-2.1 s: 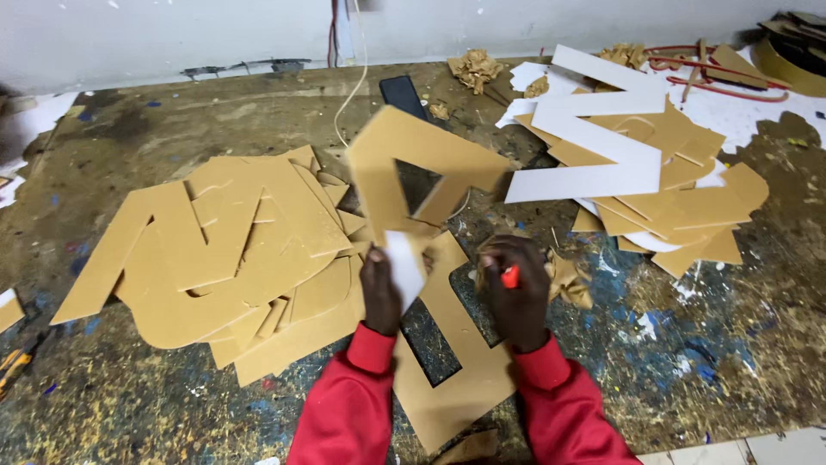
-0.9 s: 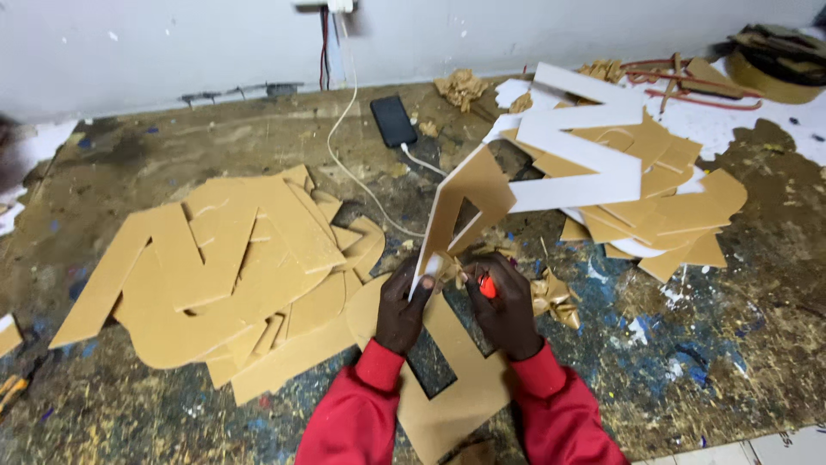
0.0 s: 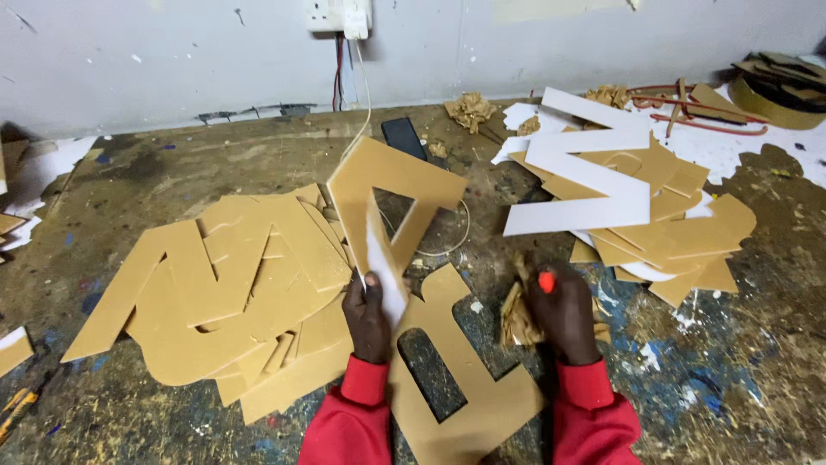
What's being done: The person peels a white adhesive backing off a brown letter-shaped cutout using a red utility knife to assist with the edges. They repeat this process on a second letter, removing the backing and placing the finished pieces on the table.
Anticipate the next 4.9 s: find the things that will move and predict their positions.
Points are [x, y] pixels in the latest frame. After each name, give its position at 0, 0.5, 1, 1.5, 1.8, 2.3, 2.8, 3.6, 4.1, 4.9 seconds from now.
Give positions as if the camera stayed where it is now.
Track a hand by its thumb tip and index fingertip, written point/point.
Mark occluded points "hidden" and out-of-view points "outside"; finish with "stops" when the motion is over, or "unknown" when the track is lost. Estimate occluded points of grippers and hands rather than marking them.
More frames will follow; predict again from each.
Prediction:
letter A cutout with brown backing: [390, 220] [406, 220] [400, 222] [418, 219] [406, 220] [423, 222] [427, 225] [425, 230] stops
red utility knife: [546, 282] [569, 284] [519, 287] [535, 281] [511, 284] [460, 321] [455, 322] [455, 321] [454, 324] [459, 317]
crumpled wad of brown backing paper: [523, 310] [507, 276] [499, 263] [474, 258] stops
left hand: [367, 279]/[371, 262] [387, 276]/[390, 255] [363, 283]/[380, 275] [384, 292]/[381, 272] [382, 280]/[400, 258] [408, 284]/[423, 268] [413, 284]/[428, 276] [404, 279]/[415, 271] [417, 279]/[429, 268] [409, 275]/[415, 257]
right hand: [531, 281]/[537, 278] [539, 262]/[553, 272] [503, 295]/[512, 273] [523, 258]/[518, 251] [486, 275]/[490, 274] [437, 309]/[436, 307] [436, 308]/[436, 310] [438, 310]/[435, 310] [443, 317]/[438, 315] [441, 309]/[436, 302]

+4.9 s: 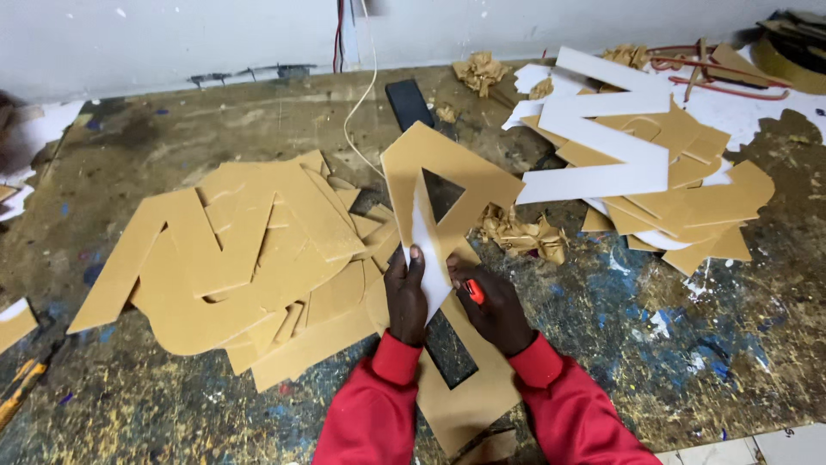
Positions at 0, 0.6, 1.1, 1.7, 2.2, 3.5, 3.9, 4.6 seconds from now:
letter A cutout with brown backing: [440, 204] [441, 198] [454, 199] [468, 201] [489, 208] [496, 212] [484, 208] [460, 201]
red utility knife: [474, 291] [470, 291] [477, 288] [506, 280] [501, 285] [568, 272] [597, 264] [524, 250]
torn strip of brown backing paper: hidden hidden hidden hidden [481, 261] [513, 238] [554, 247] [494, 220]
left hand: [421, 248]/[426, 230] [425, 258]/[423, 236] [439, 263]/[436, 242] [439, 262]/[441, 239] [469, 278]/[461, 250] [473, 273]/[466, 256] [460, 270]/[447, 245] [443, 262]/[426, 229]
right hand: [455, 283]/[450, 276] [449, 279]/[449, 273] [467, 289]/[475, 270] [479, 267]/[491, 248] [472, 277]/[479, 270] [542, 245]/[543, 252] [579, 232]/[581, 242] [501, 227]/[506, 213]

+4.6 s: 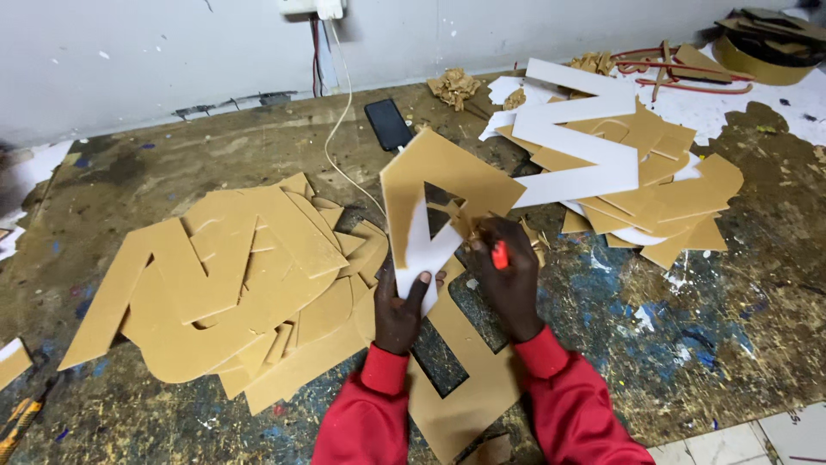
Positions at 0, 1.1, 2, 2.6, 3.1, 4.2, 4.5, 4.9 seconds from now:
letter A cutout with brown backing: [436, 213] [323, 206] [396, 211] [457, 226] [473, 234] [471, 236] [465, 235] [474, 232]
red utility knife: [499, 256] [577, 245] [510, 248] [467, 291] [463, 297] [466, 287] [463, 291] [464, 295]
torn strip of brown backing paper: [469, 229] [559, 209] hidden hidden hidden hidden hidden hidden
left hand: [425, 273]/[407, 242] [352, 258]/[310, 261] [410, 262]/[390, 236] [400, 268]/[425, 262] [428, 268]/[450, 276] [426, 267]/[448, 275] [423, 264]/[447, 271] [427, 269]/[453, 280]
right hand: [476, 235]/[479, 222] [557, 216]/[565, 227] [502, 253]/[504, 226] [439, 282]/[442, 278] [449, 281]/[441, 272] [449, 272]/[442, 273] [446, 276]/[437, 268] [448, 282]/[445, 275]

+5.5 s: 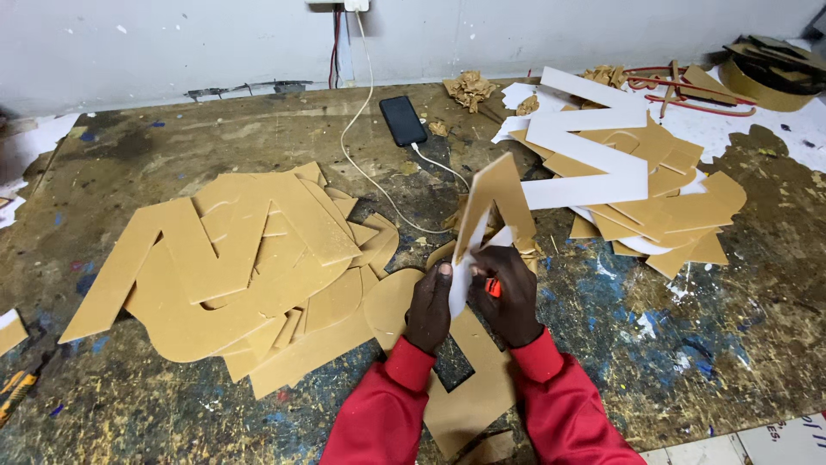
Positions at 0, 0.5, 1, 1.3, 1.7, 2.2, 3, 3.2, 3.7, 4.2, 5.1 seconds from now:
red utility knife: [493, 287] [491, 284] [482, 285] [485, 279] [483, 277] [479, 283] [480, 276] [486, 277] [491, 282] [492, 282] [501, 280]
left hand: [444, 272]/[464, 272] [442, 272]/[461, 270] [445, 270]/[467, 273] [442, 266]/[466, 272] [446, 265]/[466, 266] [442, 264]/[465, 270] [442, 267]/[467, 266] [441, 267]/[467, 265] [470, 272]/[478, 272] stops
right hand: [469, 277]/[473, 258] [471, 264]/[467, 258] [464, 267]/[462, 265] [466, 261]/[463, 262] [466, 257]/[463, 258] [463, 269]/[457, 264] [464, 258]/[466, 260] [470, 257]/[467, 257] [471, 263]/[468, 260] [473, 264]/[470, 258] [477, 259]/[474, 260]

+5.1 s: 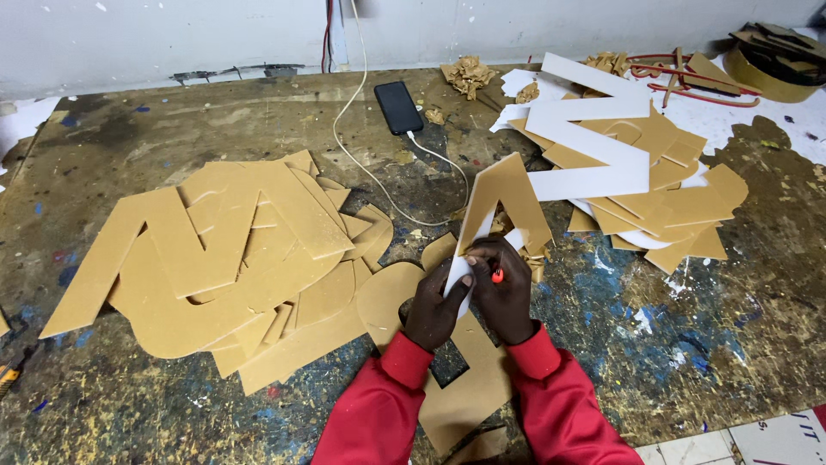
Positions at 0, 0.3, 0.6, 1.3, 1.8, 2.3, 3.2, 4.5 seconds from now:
letter A cutout with brown backing: [498, 226] [498, 225] [499, 226] [502, 229] [488, 225] [481, 226] [475, 230] [485, 240]
red utility knife: [497, 275] [501, 272] [501, 275] [498, 277] [503, 271] [514, 268] [513, 270] [530, 259]
left hand: [466, 273]/[475, 269] [468, 270]/[476, 267] [465, 269]/[475, 266] [461, 277]/[464, 267] [446, 266]/[449, 259] [440, 259]/[441, 253] [434, 253]/[439, 246] [451, 269]/[447, 258]
right hand: [473, 253]/[470, 254] [480, 250]/[480, 253] [487, 244]/[489, 244] [467, 258]/[470, 257] [478, 251]/[477, 256] [486, 247]/[488, 252] [498, 240]/[504, 244] [504, 229]/[509, 231]

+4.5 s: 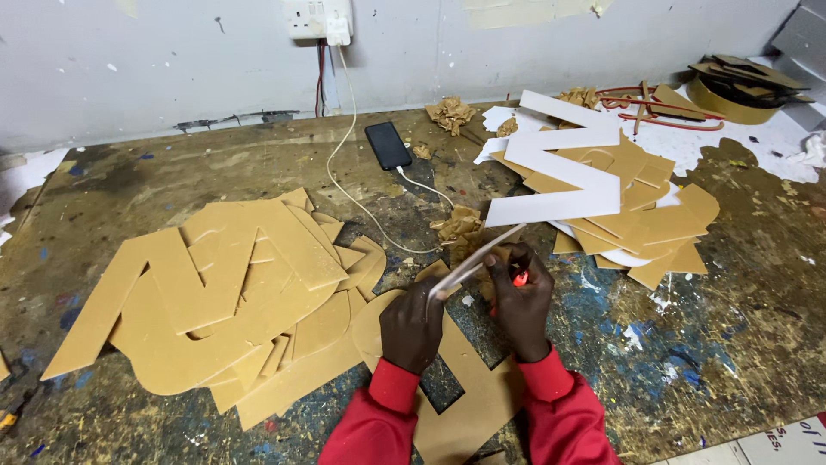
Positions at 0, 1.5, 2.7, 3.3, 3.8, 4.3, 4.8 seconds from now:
letter A cutout with brown backing: [474, 264] [477, 258] [471, 263] [466, 258] [462, 256] [447, 251] [425, 239]
red utility knife: [518, 280] [515, 299] [525, 291] [511, 288] stops
left hand: [443, 293]/[439, 283] [436, 282]/[423, 286] [430, 291]/[423, 295] [438, 279]/[416, 288] [433, 276]/[416, 283] [416, 270]/[400, 283] [388, 260]/[380, 277]
right hand: [490, 253]/[496, 254] [499, 260]/[507, 270] [515, 258]/[515, 258] [490, 244]/[495, 259] [492, 244]/[498, 260] [488, 248]/[491, 264] [481, 250]/[486, 266]

